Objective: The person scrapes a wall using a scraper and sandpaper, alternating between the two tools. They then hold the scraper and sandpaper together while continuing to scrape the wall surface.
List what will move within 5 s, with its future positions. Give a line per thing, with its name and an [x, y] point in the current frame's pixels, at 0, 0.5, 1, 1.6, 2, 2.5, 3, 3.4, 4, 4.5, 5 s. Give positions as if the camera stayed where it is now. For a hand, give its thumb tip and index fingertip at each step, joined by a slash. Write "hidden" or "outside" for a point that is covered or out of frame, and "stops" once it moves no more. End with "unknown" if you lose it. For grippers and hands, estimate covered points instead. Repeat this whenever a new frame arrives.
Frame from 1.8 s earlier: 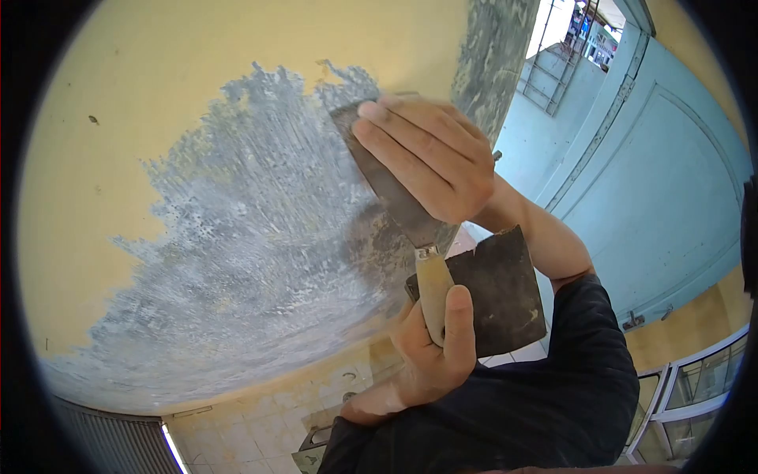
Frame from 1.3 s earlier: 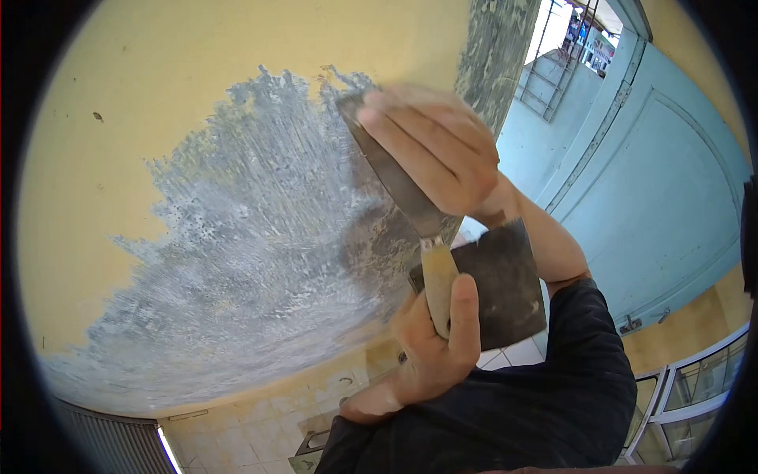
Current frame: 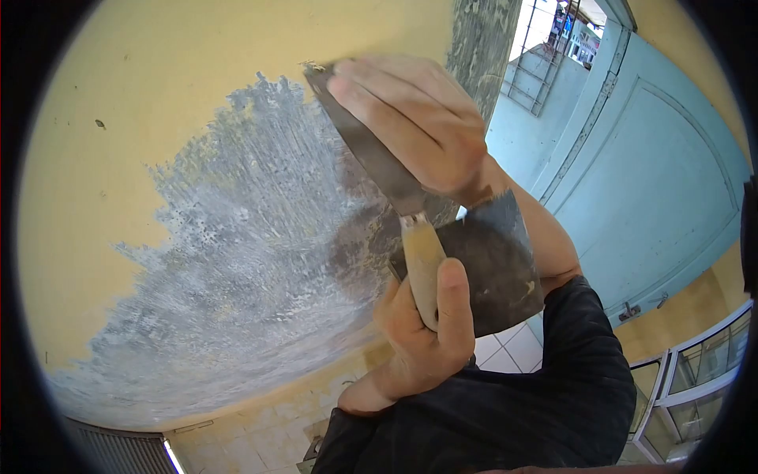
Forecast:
metal scraper with wooden handle: [394, 185] [390, 212] [381, 215] [355, 194] [354, 204] [339, 201] [359, 207] [361, 198] [359, 213] [319, 199] [321, 222]
dark sandpaper sheet: [484, 267] [480, 283] [472, 288] [461, 278] [458, 284] [450, 285] [452, 300] [453, 294] [452, 301] [431, 290] [426, 308]
left hand: [457, 272]/[457, 291] [444, 279]/[448, 299] [431, 283]/[438, 305] [415, 288]/[422, 304] [412, 291]/[420, 309] [399, 292]/[409, 318] [411, 290]/[419, 318] [408, 284]/[422, 311] [404, 290]/[416, 315] [380, 295]/[393, 324] [375, 299]/[389, 326]
right hand: [356, 125]/[340, 92] [350, 145]/[339, 113] [341, 147]/[325, 118] [321, 135]/[302, 98] [318, 138]/[289, 100] [312, 135]/[288, 98] [327, 137]/[306, 100] [335, 131]/[311, 88] [326, 139]/[306, 102] [299, 138]/[269, 97] [290, 147]/[259, 110]

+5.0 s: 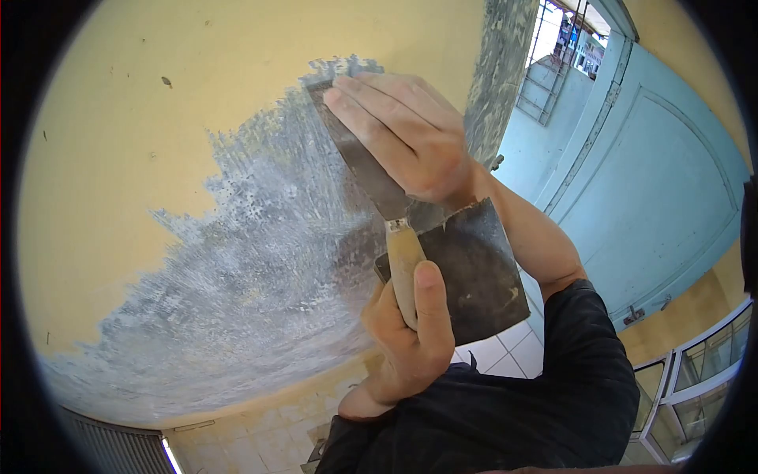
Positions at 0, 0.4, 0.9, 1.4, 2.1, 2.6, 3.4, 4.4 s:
metal scraper with wooden handle: [381, 192] [377, 189] [367, 185] [368, 200] [358, 205] [337, 200] [323, 208] [328, 219]
dark sandpaper sheet: [467, 274] [461, 272] [455, 267] [451, 278] [445, 282] [437, 278] [420, 282] [420, 292]
left hand: [423, 264]/[432, 294] [414, 266]/[429, 293] [419, 268]/[424, 296] [413, 272]/[422, 295] [403, 277]/[415, 304] [382, 282]/[406, 304] [369, 289]/[396, 313] [381, 292]/[389, 319]
right hand: [353, 128]/[336, 91] [347, 128]/[328, 91] [337, 129]/[316, 95] [336, 137]/[314, 104] [327, 142]/[304, 112] [307, 146]/[281, 112] [292, 151]/[266, 121] [296, 151]/[271, 131]

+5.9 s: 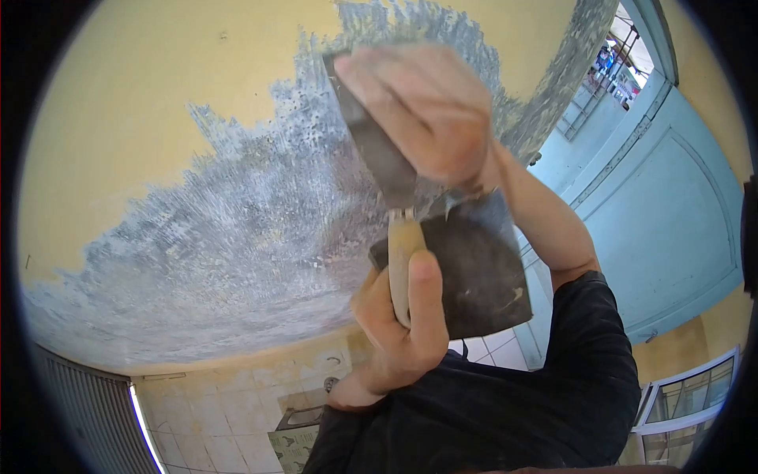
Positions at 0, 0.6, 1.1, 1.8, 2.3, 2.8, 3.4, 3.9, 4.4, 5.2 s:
metal scraper with wooden handle: [391, 174] [381, 134] [369, 179] [362, 141] [356, 191] [354, 195] [325, 135] [331, 168] [333, 166] [334, 209]
dark sandpaper sheet: [467, 268] [468, 243] [456, 272] [455, 249] [447, 280] [444, 284] [422, 244] [430, 267] [438, 261] [422, 294]
left hand: [423, 258]/[428, 282] [412, 244]/[422, 278] [406, 266]/[397, 263] [394, 236]/[413, 284] [391, 260]/[405, 281] [378, 274]/[403, 308] [365, 240]/[386, 266] [368, 268]/[397, 304] [400, 291]/[396, 282] [374, 279]/[386, 310]
right hand: [363, 97]/[347, 66] [350, 63]/[327, 23] [341, 87]/[327, 66] [340, 67]/[306, 43] [326, 102]/[311, 81] [317, 109]/[298, 92] [308, 65]/[286, 34] [308, 92]/[280, 72] [308, 105]/[281, 82] [301, 130]/[273, 117]

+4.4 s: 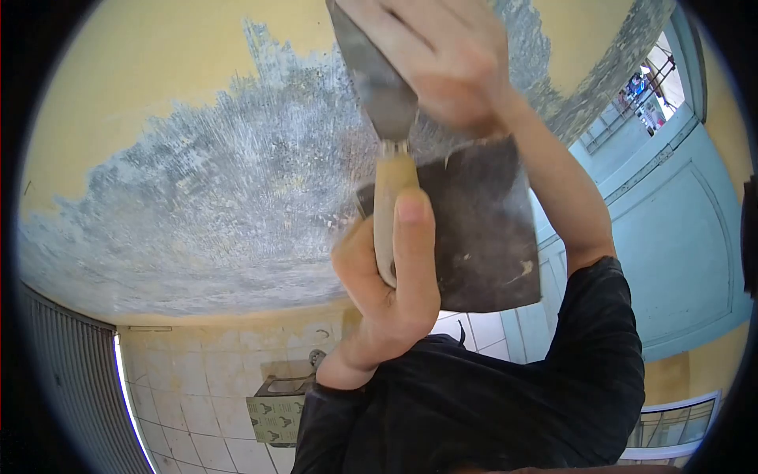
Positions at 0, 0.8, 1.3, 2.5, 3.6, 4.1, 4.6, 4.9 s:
metal scraper with wooden handle: [387, 105] [383, 147] [389, 66] [371, 110] [362, 61] [357, 100] [361, 43] [348, 205]
dark sandpaper sheet: [469, 229] [456, 254] [478, 214] [447, 237] [447, 208] [434, 240] [452, 211] [390, 289]
left hand: [426, 254]/[424, 244] [410, 229]/[413, 268] [418, 182]/[425, 239] [410, 218]/[408, 237] [394, 189]/[395, 214] [387, 213]/[388, 230] [388, 180]/[391, 222] [350, 278]/[355, 294]
right hand: [375, 41]/[357, 10] [361, 65]/[339, 42] [376, 6]/outside [349, 36]/outside [319, 9]/outside [341, 15]/outside outside [352, 145]/[330, 117]

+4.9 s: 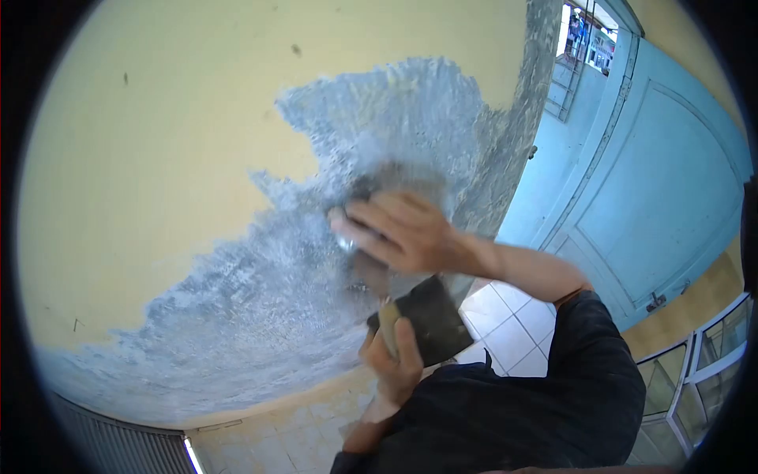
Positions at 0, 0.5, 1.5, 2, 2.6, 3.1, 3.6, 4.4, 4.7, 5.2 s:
metal scraper with wooden handle: [373, 275] [323, 344] [448, 273] [411, 259] [383, 243] [378, 242] [373, 234] [373, 229] [372, 217] [368, 248]
dark sandpaper sheet: [426, 322] [381, 338] [447, 303] [405, 284] [404, 226] [398, 228] [394, 213] [398, 201] [399, 189] [392, 230]
left hand: [394, 325]/[402, 335] [372, 343]/[367, 347] [434, 290]/[437, 297] [385, 244]/[384, 266] [359, 205]/[353, 236] [352, 205]/[351, 229] [342, 191]/[342, 232] [338, 188]/[345, 228] [336, 178]/[344, 219] [337, 203]/[338, 246]
right hand: [360, 231]/[338, 222] [430, 287]/[435, 283] [470, 291]/[470, 294] [443, 307]/[422, 282] [402, 311]/[407, 258] [387, 315]/[397, 263] [388, 307]/[395, 256] [394, 303]/[398, 253] [390, 294]/[390, 244] [382, 321]/[392, 275]

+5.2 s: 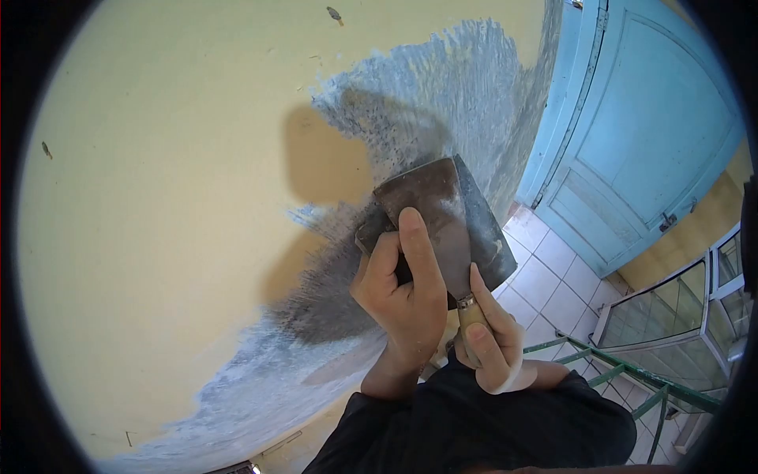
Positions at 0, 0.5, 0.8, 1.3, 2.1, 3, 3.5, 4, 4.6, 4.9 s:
metal scraper with wooden handle: [448, 255] [455, 232] [456, 241] [450, 239] [455, 240] [453, 239] [455, 232] [451, 229] [450, 229] [454, 244]
dark sandpaper sheet: [481, 233] [488, 203] [485, 225] [482, 223] [488, 223] [486, 219] [494, 213] [489, 206] [488, 205] [489, 225]
left hand: [409, 216]/[416, 264] [404, 190]/[421, 244] [417, 222]/[433, 263] [415, 220]/[430, 263] [414, 218]/[433, 258] [413, 220]/[433, 262] [410, 210]/[437, 255] [409, 210]/[435, 253] [405, 208]/[434, 250] [415, 228]/[441, 265]
right hand: [477, 326]/[470, 272] [487, 306]/[470, 248] [494, 303]/[471, 253] [486, 304]/[468, 249] [490, 307]/[470, 252] [489, 307]/[472, 249] [498, 305]/[481, 235] [492, 301]/[470, 243] [489, 300]/[467, 241] [491, 308]/[472, 252]

